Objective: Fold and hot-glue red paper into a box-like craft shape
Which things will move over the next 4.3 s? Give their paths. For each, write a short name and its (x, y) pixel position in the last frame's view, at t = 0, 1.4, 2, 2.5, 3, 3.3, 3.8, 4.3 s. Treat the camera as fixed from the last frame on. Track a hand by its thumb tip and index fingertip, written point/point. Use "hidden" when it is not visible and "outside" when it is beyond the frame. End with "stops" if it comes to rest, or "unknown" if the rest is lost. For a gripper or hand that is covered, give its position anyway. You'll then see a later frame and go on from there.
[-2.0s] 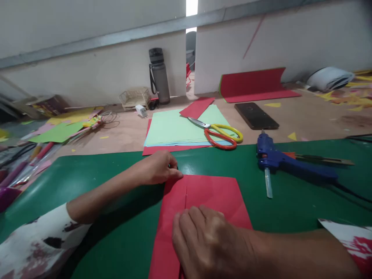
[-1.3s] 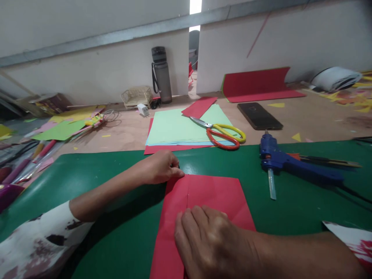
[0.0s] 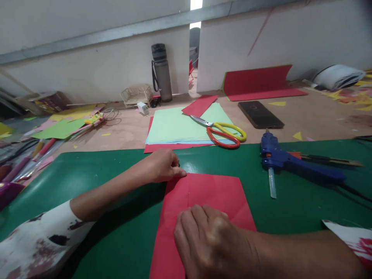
folded red paper sheet: (202, 225) (204, 224) (204, 227) (203, 229) (205, 236) stops
blue hot glue gun: (278, 157) (278, 157) (278, 157) (278, 157) (278, 157) (278, 157) (282, 154) (271, 160)
left hand: (185, 174)/(172, 177) (179, 159)/(169, 163) (182, 173)/(181, 181) (175, 187)/(183, 184) (182, 197)/(186, 194) (180, 190)/(185, 192) (181, 189)/(183, 189) (178, 189)/(182, 187)
right hand: (181, 240)/(192, 247) (183, 239)/(190, 245) (184, 239)/(189, 243) (188, 242)/(190, 246) (184, 246)/(169, 216) (259, 210)/(244, 193) (302, 165)/(291, 154) unknown

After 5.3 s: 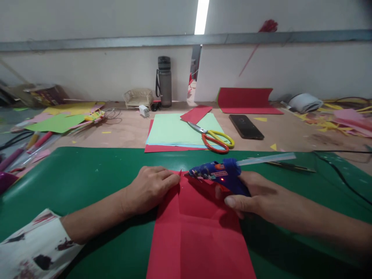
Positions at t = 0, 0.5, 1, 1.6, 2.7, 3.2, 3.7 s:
blue hot glue gun: (224, 173) (217, 173) (218, 177) (217, 176) (233, 169) (242, 168) (224, 178)
right hand: (224, 200)/(222, 198) (219, 200)/(216, 196) (219, 202)/(215, 197) (220, 203)/(217, 199) (224, 193)/(231, 206) (234, 194)/(232, 197) (223, 202)/(215, 192)

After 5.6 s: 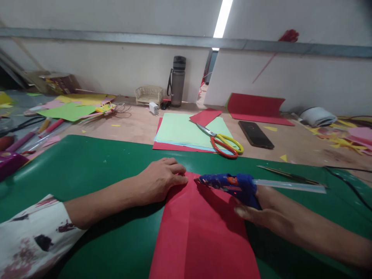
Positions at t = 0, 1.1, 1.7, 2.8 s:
blue hot glue gun: (236, 186) hidden (235, 182) (261, 163)

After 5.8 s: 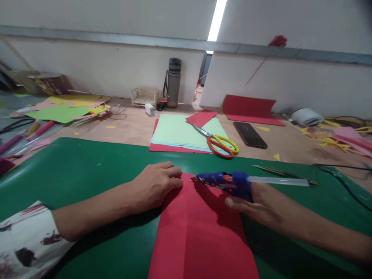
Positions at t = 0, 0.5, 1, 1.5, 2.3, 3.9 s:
folded red paper sheet: (202, 222) (202, 222) (202, 221) (202, 222) (203, 224) (201, 233)
blue hot glue gun: (230, 184) (235, 188) (231, 181) (236, 188) (334, 171) (279, 182)
left hand: (175, 185)/(178, 189) (174, 184)/(178, 190) (175, 184)/(179, 189) (175, 184)/(180, 189) (176, 184)/(180, 190) (184, 192)/(179, 192)
right hand: (225, 199)/(222, 196) (226, 205)/(215, 194) (224, 199)/(221, 198) (227, 205)/(216, 198) (295, 188)/(279, 161) outside/(250, 258)

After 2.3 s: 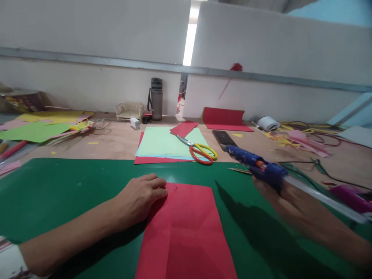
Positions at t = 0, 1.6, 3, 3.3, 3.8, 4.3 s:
folded red paper sheet: (186, 229) (184, 239) (188, 233) (172, 240) (165, 237) (153, 234)
blue hot glue gun: (260, 167) (230, 171) stops
left hand: (160, 194)/(165, 199) (167, 200)/(164, 201) (173, 230)/(167, 198) (189, 243)/(176, 240) (170, 241)/(192, 225) (172, 230)/(182, 235)
right hand: (253, 183)/(242, 162) (254, 269)/(224, 251) (217, 216)/(207, 220) (205, 232)/(198, 235) (194, 211)/(195, 219) (190, 212)/(189, 209)

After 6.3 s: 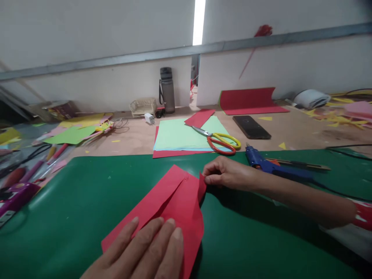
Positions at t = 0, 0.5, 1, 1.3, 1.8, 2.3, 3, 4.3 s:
folded red paper sheet: (169, 219) (167, 233) (165, 231) (169, 226) (171, 224) (173, 221) (172, 222) (169, 227)
right hand: (208, 183)/(210, 187) (211, 188)/(215, 193) (214, 188)/(218, 191) (208, 184)/(215, 187) (202, 182)/(212, 185) (201, 182)/(213, 184) (202, 180)/(213, 185) (205, 184)/(198, 182)

